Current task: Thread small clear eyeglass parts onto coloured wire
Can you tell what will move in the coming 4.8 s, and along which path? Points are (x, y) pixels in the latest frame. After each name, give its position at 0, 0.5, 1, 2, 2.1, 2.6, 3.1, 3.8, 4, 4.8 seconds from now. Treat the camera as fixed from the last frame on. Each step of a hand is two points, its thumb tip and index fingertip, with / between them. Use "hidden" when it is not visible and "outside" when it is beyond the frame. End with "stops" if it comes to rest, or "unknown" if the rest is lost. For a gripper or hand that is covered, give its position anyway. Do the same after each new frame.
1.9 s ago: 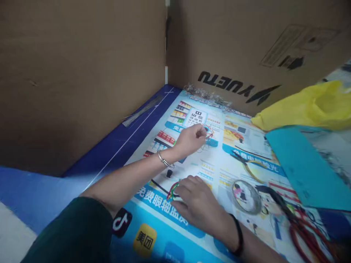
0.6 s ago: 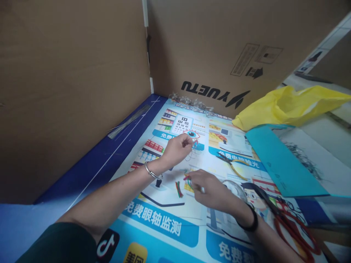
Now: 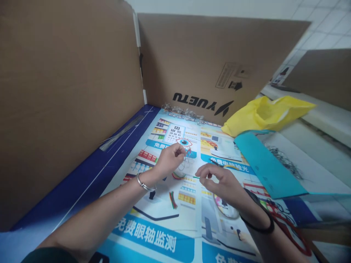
coloured wire loops with clear parts: (184, 161) (194, 167) stops
short green wire piece: (196, 177) (199, 167) (203, 164) (195, 166) (195, 166) hidden hidden hidden hidden hidden
left hand: (182, 156)/(185, 156) (190, 161)/(190, 160) (185, 162)/(187, 162) (187, 164)/(190, 164) (187, 165)/(190, 164) (187, 165)/(190, 164) (188, 167)/(193, 166) (188, 166)/(193, 167) (188, 166)/(193, 168) (186, 170)/(192, 169)
right hand: (203, 180)/(203, 183) (205, 172)/(203, 174) (210, 170)/(207, 173) (200, 170)/(197, 174) (200, 170)/(197, 174) (198, 166)/(195, 168) (197, 166)/(198, 169) (198, 166)/(199, 169) (199, 165)/(201, 169) (197, 169)/(194, 164)

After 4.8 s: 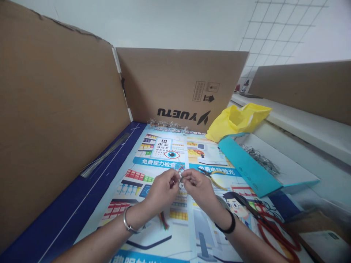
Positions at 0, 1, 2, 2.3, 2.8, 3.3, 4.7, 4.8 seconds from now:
coloured wire loops with clear parts: (181, 179) (180, 183) (179, 184) (178, 184) (178, 182) (175, 184) (175, 189) (175, 189)
left hand: (174, 184)/(179, 183) (170, 183)/(174, 184) (174, 184)/(176, 190) (174, 182)/(175, 188) (173, 184)/(175, 188) (171, 182)/(172, 187) (179, 183)/(177, 187) (179, 184)/(178, 189)
right hand: (185, 181)/(181, 177) (186, 182)/(177, 178) (182, 185)/(179, 182) (180, 187)/(178, 181) (188, 184)/(182, 185) (184, 186)/(181, 190) (185, 179)/(181, 179) (186, 178)/(182, 179)

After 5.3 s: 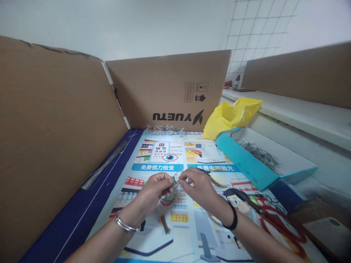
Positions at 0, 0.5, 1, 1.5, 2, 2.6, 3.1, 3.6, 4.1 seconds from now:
coloured wire loops with clear parts: (172, 191) (172, 193) (173, 193) (176, 193) (181, 196) (182, 200) (182, 196) stops
short green wire piece: (174, 180) (176, 181) (177, 184) (180, 185) (185, 190) (183, 190) (181, 187) (180, 186) hidden
left hand: (175, 180)/(172, 186) (175, 180)/(171, 185) (177, 186)/(174, 190) (180, 188)/(176, 193) (183, 189)/(180, 188) (187, 197)/(181, 191) (179, 187)/(177, 191) (177, 189)/(179, 188) (175, 189)/(176, 192)
right hand: (183, 181)/(180, 182) (183, 181)/(181, 185) (184, 181)/(181, 185) (184, 182)/(178, 185) (189, 186)/(183, 187) stops

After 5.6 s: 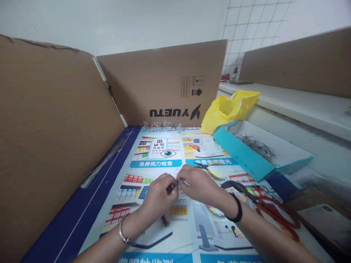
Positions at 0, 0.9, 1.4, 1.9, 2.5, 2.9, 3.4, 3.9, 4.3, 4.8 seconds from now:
coloured wire loops with clear parts: (181, 188) (176, 187) (176, 187) (177, 188) (176, 185) (174, 185) (172, 188) (171, 189) (172, 190) (173, 194)
left hand: (173, 187)/(175, 190) (170, 183)/(171, 186) (172, 183)/(171, 186) (171, 185)/(172, 187) (172, 184)/(171, 186) (168, 179)/(170, 183) (174, 182)/(166, 189) (176, 181)/(174, 184) (174, 184)/(174, 184) (174, 187)/(173, 189)
right hand: (185, 183)/(179, 185) (179, 182)/(179, 187) (180, 181)/(179, 185) (183, 180)/(179, 184) (180, 181)/(182, 188) (182, 176)/(179, 181) (183, 179)/(181, 185) (182, 180)/(180, 185) (181, 181)/(179, 186) (177, 185)/(178, 191)

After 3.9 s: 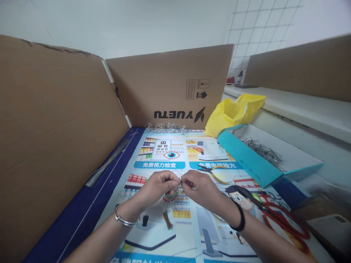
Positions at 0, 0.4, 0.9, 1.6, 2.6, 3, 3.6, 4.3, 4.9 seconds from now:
coloured wire loops with clear parts: (175, 191) (176, 192) (177, 196) (181, 200) stops
left hand: (181, 183)/(179, 186) (179, 186)/(179, 186) (178, 189)/(178, 191) (180, 190)/(177, 189) (181, 187)/(176, 187) (183, 188)/(176, 187) (183, 188)/(177, 188) (181, 191)/(177, 187) (176, 188)/(183, 187)

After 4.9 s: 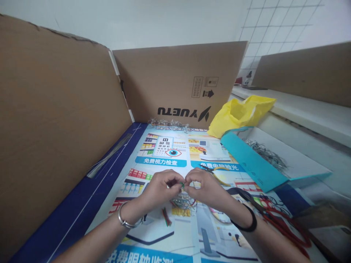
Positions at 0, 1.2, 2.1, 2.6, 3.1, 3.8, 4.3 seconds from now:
coloured wire loops with clear parts: (184, 200) (186, 199) (183, 200) (183, 201) (182, 202) (180, 200) (179, 186)
short green wire piece: (183, 186) (183, 184) (181, 184) (183, 184) (182, 185) (182, 183) (179, 176)
left hand: (178, 185)/(185, 185) (178, 185)/(183, 188) (178, 185)/(178, 185) (182, 184)/(180, 184) (180, 186)/(179, 185) (182, 184)/(178, 182) (177, 175)/(175, 176)
right hand: (187, 187)/(186, 190) (189, 186)/(186, 188) (189, 182)/(187, 186) (189, 184)/(186, 185) (188, 185)/(185, 188) (189, 188)/(184, 186) (192, 179)/(187, 180)

